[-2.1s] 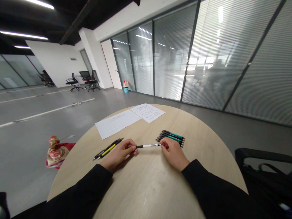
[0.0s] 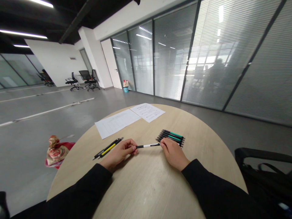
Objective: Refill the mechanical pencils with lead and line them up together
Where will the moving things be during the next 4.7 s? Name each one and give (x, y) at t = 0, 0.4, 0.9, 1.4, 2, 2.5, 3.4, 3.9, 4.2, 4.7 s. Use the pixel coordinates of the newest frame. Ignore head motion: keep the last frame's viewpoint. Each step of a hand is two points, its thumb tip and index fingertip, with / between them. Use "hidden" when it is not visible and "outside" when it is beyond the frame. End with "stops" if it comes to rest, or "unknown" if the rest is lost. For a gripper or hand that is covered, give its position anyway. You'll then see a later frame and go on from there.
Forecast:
right hand: (162, 143)/(161, 148) (162, 143)/(162, 148) (160, 149)/(156, 147) stops

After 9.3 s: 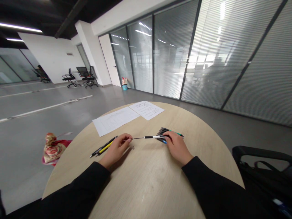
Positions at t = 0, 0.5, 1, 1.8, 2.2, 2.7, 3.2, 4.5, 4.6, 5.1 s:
white mechanical pencil with black grip: (156, 137) (158, 135) (151, 144) (151, 146) stops
thin dark lead refill: (138, 138) (135, 134) (139, 138) (140, 140) (143, 143) (146, 147) (146, 148) (146, 153) stops
left hand: (132, 140)/(132, 142) (128, 136)/(128, 137) (131, 140)/(131, 141) (132, 141)/(133, 142) (135, 143)/(135, 144) (138, 145)/(139, 146) (137, 145)/(139, 146) (131, 145)/(131, 147) (131, 144)/(131, 147) (121, 145)/(124, 147)
right hand: (166, 137)/(162, 136) (168, 137)/(164, 136) (161, 147)/(158, 146) (160, 150)/(157, 149) (158, 148)/(156, 146) (155, 150)/(154, 148) (155, 151)/(154, 153) (153, 156)/(153, 159) (153, 155)/(153, 158) (161, 143)/(159, 146)

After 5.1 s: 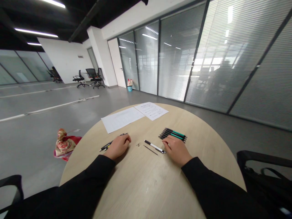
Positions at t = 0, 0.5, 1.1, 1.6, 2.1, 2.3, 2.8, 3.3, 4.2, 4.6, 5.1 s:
white mechanical pencil with black grip: (154, 146) (154, 146) (154, 146) (155, 146) (157, 145) (157, 142) (160, 134) (159, 137) (159, 137) (156, 141) (156, 141)
thin dark lead refill: (151, 150) (151, 150) (151, 150) (151, 150) (150, 151) (149, 151) (141, 136) (138, 133) (139, 134) (142, 139) (142, 140)
left hand: (127, 141)/(130, 143) (127, 141)/(130, 144) (137, 147)/(140, 148) (144, 147)/(148, 146) (145, 150)/(144, 153) (145, 150)/(144, 152) (133, 139)/(135, 143) (132, 137)/(133, 140) (131, 137)/(135, 137) (135, 140)/(139, 141) (138, 143)/(140, 139)
right hand: (164, 142)/(163, 145) (165, 142)/(163, 144) (161, 149)/(160, 148) (161, 147)/(162, 150) (163, 147)/(163, 148) (164, 145)/(164, 146) (167, 139)/(165, 140) (166, 141)/(164, 142) (167, 141)/(165, 142) (165, 143)/(163, 144) (164, 143)/(160, 143)

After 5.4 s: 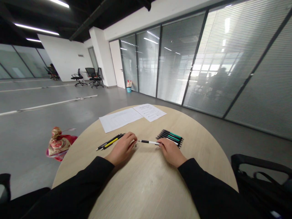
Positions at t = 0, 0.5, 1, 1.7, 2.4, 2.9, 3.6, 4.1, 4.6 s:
left hand: (136, 141)/(137, 144) (137, 142)/(138, 146) (137, 142)/(137, 145) (134, 140)/(137, 141) (135, 145)/(137, 146) (132, 143)/(131, 147) (132, 141)/(133, 143) (133, 141)/(134, 144) (134, 143)/(135, 147)

